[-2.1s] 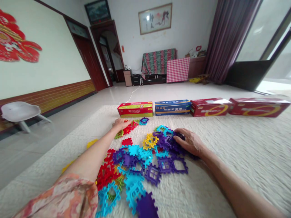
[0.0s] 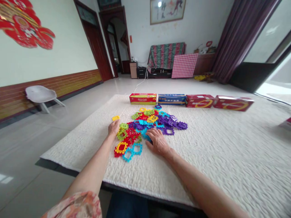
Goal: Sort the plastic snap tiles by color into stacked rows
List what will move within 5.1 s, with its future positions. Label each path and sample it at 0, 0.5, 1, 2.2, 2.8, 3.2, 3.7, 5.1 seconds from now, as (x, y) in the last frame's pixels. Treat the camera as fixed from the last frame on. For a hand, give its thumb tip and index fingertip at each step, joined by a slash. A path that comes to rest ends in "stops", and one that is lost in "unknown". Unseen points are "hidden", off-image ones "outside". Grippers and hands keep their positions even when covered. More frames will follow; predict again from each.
pile of colorful snap tiles: (145, 128) (147, 128) (152, 126) (154, 128) (158, 126) (160, 124) stops
solid yellow snap tile: (116, 118) (116, 118) (116, 118) (130, 131) (143, 130) (150, 127) (151, 127) (154, 133)
left hand: (118, 120)/(119, 121) (132, 116)/(133, 118) (131, 111)/(131, 112) (131, 133)/(133, 130) (144, 130)/(145, 127) (150, 128)/(152, 125) (153, 128)/(153, 125) (158, 136)/(155, 126)
right hand: (147, 142)/(145, 135) (160, 132)/(155, 128) (163, 127)/(160, 124) (135, 168)/(136, 142) (152, 158)/(148, 141) (157, 145)/(156, 136) (160, 138)/(158, 136) (164, 136)/(161, 135)

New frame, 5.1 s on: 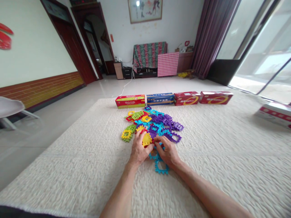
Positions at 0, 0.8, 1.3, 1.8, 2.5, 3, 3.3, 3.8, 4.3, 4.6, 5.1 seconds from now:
solid yellow snap tile: (146, 140) (143, 138) (145, 132) (154, 123) stops
yellow frame snap tile: hidden hidden hidden hidden hidden hidden hidden hidden (140, 112) (146, 109) (146, 109)
left hand: (152, 143)/(146, 132) (147, 138)/(143, 131) (149, 130)/(146, 124) (148, 109)/(149, 108) (153, 110)/(152, 108) (154, 107)/(153, 108) (137, 110)/(135, 111) (154, 108)/(153, 110) (146, 107)/(145, 108) (134, 113)/(134, 114) (144, 112)/(144, 112)
right hand: (157, 143)/(154, 142) (151, 158)/(150, 138) (155, 147)/(152, 129) (168, 127)/(167, 117) (177, 118)/(174, 117) (177, 117)/(174, 116) (177, 117)/(174, 116) (177, 117)/(174, 116) (176, 117)/(174, 116) (172, 119)/(172, 116) (172, 121)/(173, 117)

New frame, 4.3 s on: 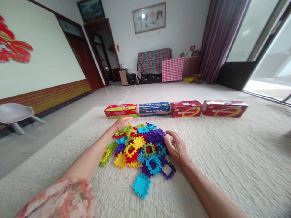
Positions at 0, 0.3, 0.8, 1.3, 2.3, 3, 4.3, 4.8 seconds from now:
pile of colorful snap tiles: (140, 150) (139, 149) (140, 147) (150, 151) (161, 155) (161, 155) (159, 158) (158, 158)
yellow frame snap tile: (129, 125) (137, 121) stops
green snap tile: hidden hidden hidden (117, 151) (117, 151) (118, 154) (132, 142) (132, 143)
left hand: (133, 120)/(134, 121) (120, 126)/(122, 126) (132, 125)/(133, 124) (145, 125)/(145, 125) (123, 137)/(125, 136) (123, 134)/(125, 135) (130, 142)/(132, 139) (131, 141)/(132, 139)
right hand: (165, 137)/(164, 133) (161, 138)/(162, 133) (161, 140)/(164, 134) (178, 140)/(179, 135) (195, 142)/(193, 140) (194, 146)/(192, 142) (187, 153)/(186, 146) (187, 155)/(185, 147)

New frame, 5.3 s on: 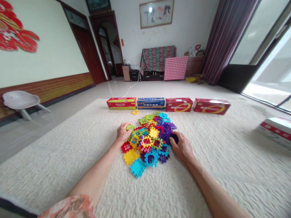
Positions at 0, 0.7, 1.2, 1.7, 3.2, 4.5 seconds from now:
yellow frame snap tile: (135, 112) (135, 112) (136, 112) (148, 112) (149, 118) (149, 118)
green snap tile: (130, 128) (135, 118) hidden hidden hidden hidden
left hand: (130, 129)/(132, 124) (133, 118)/(131, 114) (137, 114)/(136, 112) (145, 114)/(145, 112) (130, 145)/(133, 135) (133, 141)/(135, 139)
right hand: (171, 137)/(171, 133) (171, 137)/(171, 132) (171, 137)/(171, 132) (170, 136)/(170, 132) (142, 176)/(144, 149) (146, 169)/(151, 145)

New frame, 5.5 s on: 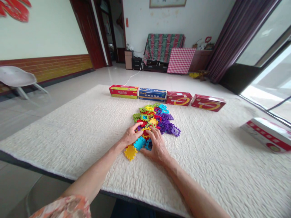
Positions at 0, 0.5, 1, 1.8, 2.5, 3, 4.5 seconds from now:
solid yellow snap tile: (131, 152) (131, 152) (131, 152) (132, 153) (146, 152) (161, 120) (160, 117)
yellow window snap tile: hidden hidden (140, 146) (137, 149) (147, 153) (163, 121) (170, 118)
red snap tile: hidden (128, 145) (128, 145) (128, 141) (143, 138) (160, 111) (158, 111)
left hand: (142, 130)/(143, 123) (145, 131)/(148, 124) (162, 112)/(164, 107) (128, 140)/(132, 135) (142, 138)/(148, 134) (158, 110)/(163, 108) (149, 104)/(151, 103)
right hand: (142, 149)/(145, 131) (145, 145)/(147, 131) (162, 119)/(165, 111) (132, 162)/(136, 140) (145, 155)/(142, 145) (161, 122)/(159, 114) (164, 109)/(162, 111)

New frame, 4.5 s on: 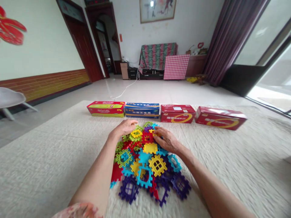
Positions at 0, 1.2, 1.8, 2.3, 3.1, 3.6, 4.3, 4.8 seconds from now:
solid yellow snap tile: (150, 148) (156, 136) (167, 139) (168, 134) (198, 135) (203, 136) (205, 137) (212, 142)
yellow frame snap tile: (136, 134) (136, 134) (136, 134) (136, 134) (137, 132) (143, 129) (152, 136) (199, 142)
yellow frame snap tile: (153, 131) (208, 139) (208, 139) (208, 139) (201, 139) (205, 139) (206, 139) (211, 144)
left hand: (136, 127)/(139, 123) (156, 135)/(156, 139) (167, 133)/(167, 138) (170, 130)/(170, 133) (140, 130)/(139, 124) (146, 134)/(147, 126) (151, 141)/(155, 132) (204, 153)/(206, 138)
right hand: (156, 136)/(153, 137) (188, 143)/(185, 135) (169, 149)/(172, 134) (171, 148)/(180, 131) (196, 139)/(196, 134) (201, 139)/(202, 134) (202, 138)/(202, 132) (240, 153)/(230, 146)

